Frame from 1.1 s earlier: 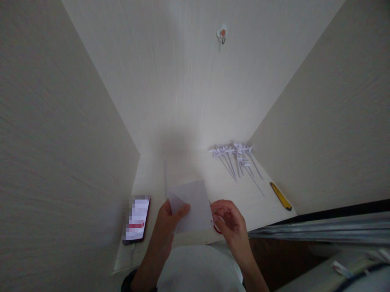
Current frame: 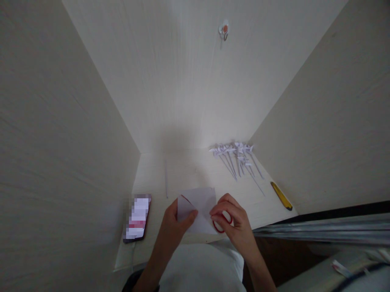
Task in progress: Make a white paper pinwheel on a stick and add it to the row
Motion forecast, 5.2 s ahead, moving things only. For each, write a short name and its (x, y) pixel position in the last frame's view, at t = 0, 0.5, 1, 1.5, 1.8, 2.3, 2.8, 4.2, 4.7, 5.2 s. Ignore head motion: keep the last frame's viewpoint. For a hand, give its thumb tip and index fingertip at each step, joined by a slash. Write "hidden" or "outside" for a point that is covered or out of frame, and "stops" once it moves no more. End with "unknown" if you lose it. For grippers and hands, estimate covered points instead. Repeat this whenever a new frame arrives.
left hand: (196, 210)/(193, 204) (198, 212)/(197, 209) (199, 213)/(198, 210) (200, 214)/(198, 210) (199, 214)/(198, 208) (198, 210)/(194, 201) (198, 212)/(197, 203) (199, 213)/(197, 208) (199, 213)/(197, 205) (198, 213)/(194, 203)
right hand: (211, 213)/(211, 217) (211, 212)/(210, 216) (211, 212)/(210, 217) (211, 212)/(211, 217) (210, 212)/(212, 218) (216, 206)/(216, 205) (218, 199)/(218, 195) (219, 202)/(217, 204) stops

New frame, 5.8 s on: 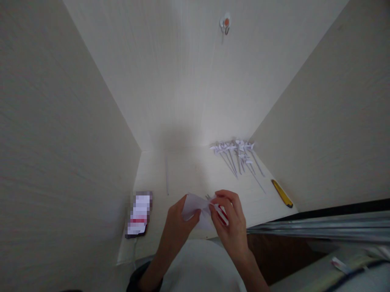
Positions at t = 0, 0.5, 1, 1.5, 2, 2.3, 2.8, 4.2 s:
white paper pinwheel head: (200, 209) (200, 209) (200, 208) (201, 208) (203, 197) (206, 179) (208, 169) (208, 183)
left hand: (198, 208)/(197, 207) (196, 207)/(196, 205) (197, 208)/(198, 205) (197, 210)/(196, 202) (202, 199)/(198, 192) (208, 184)/(202, 168) (211, 174)/(205, 153) (209, 187)/(206, 170)
right hand: (213, 206)/(211, 203) (223, 199)/(216, 202) (210, 207)/(211, 196) (204, 209)/(206, 188) (209, 202)/(207, 190) (214, 188)/(212, 176) (214, 181)/(213, 169) (213, 201)/(203, 183)

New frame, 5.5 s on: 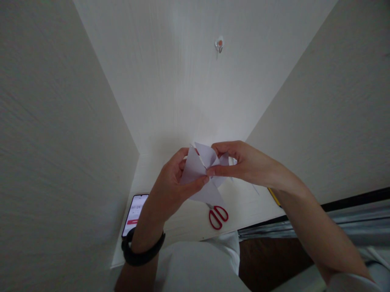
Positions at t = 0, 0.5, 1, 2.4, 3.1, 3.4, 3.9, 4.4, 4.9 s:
white paper pinwheel head: (205, 172) (205, 172) (206, 168) (211, 166) (214, 166) stops
left hand: (212, 177)/(204, 158) (212, 180)/(205, 157) (210, 170)/(200, 154) (210, 167)/(202, 158) (196, 163)/(197, 162) (196, 166)/(201, 166) (204, 171)/(212, 168) (207, 172)/(213, 168) (213, 177)/(213, 169)
right hand: (204, 171)/(209, 170) (203, 171)/(212, 171) (222, 164)/(216, 144) (213, 162)/(212, 158) (216, 162)/(215, 159) stops

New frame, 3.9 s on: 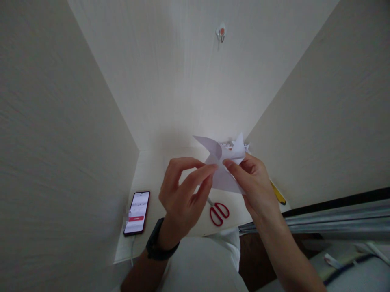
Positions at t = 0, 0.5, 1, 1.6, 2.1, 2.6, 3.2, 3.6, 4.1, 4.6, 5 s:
left hand: (207, 170)/(216, 167) (210, 171)/(218, 167) (218, 176)/(218, 168) (212, 168)/(205, 160) (216, 168)/(204, 158) (216, 166)/(208, 163) (218, 167)/(208, 163) (219, 167)/(205, 165) (215, 166)/(203, 164) (215, 168)/(201, 165) (209, 163)/(211, 164)
right hand: (222, 160)/(220, 156) (222, 160)/(220, 155) (222, 160)/(220, 156) (222, 161)/(220, 157) (220, 162)/(219, 155) stops

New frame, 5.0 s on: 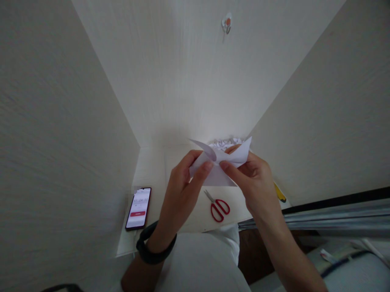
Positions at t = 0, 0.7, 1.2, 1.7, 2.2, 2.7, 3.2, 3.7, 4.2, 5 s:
white paper pinwheel head: (218, 162) (219, 163) (219, 162) (218, 162) (217, 162) (216, 162) (217, 162) (215, 165) (214, 166) (209, 163)
left hand: (211, 161)/(213, 162) (212, 163)/(215, 162) (213, 161)/(215, 162) (213, 161)/(214, 166) (213, 161)/(210, 170) (211, 160)/(208, 170) (213, 164)/(210, 170) (213, 168)/(214, 165) (213, 170)/(213, 165) (205, 162)/(204, 159)
right hand: (220, 162)/(222, 160) (220, 161)/(220, 157) (220, 161)/(223, 159) (220, 162)/(221, 159) (219, 162)/(218, 159) (217, 163)/(216, 158) (217, 163)/(216, 157) (215, 166)/(212, 156) (214, 166)/(210, 158) (228, 163)/(234, 150)

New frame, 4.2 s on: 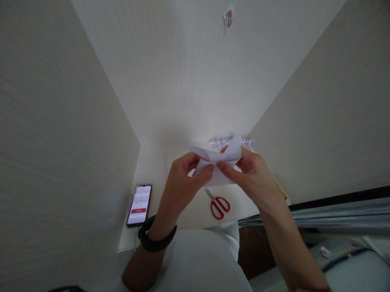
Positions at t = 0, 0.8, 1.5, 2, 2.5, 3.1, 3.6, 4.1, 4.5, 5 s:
left hand: (214, 166)/(215, 161) (207, 158)/(206, 156) (207, 156)/(204, 157) (211, 159)/(209, 160) (214, 164)/(212, 159) (214, 163)/(212, 161) (215, 164)/(213, 161) (216, 165)/(216, 165) (218, 166)/(218, 164) (219, 165)/(217, 163)
right hand: (216, 162)/(212, 154) (230, 158)/(237, 146) (213, 184)/(210, 189) (225, 177)/(223, 177) (228, 166)/(228, 169) (225, 167)/(224, 169) (225, 164)/(225, 169) stops

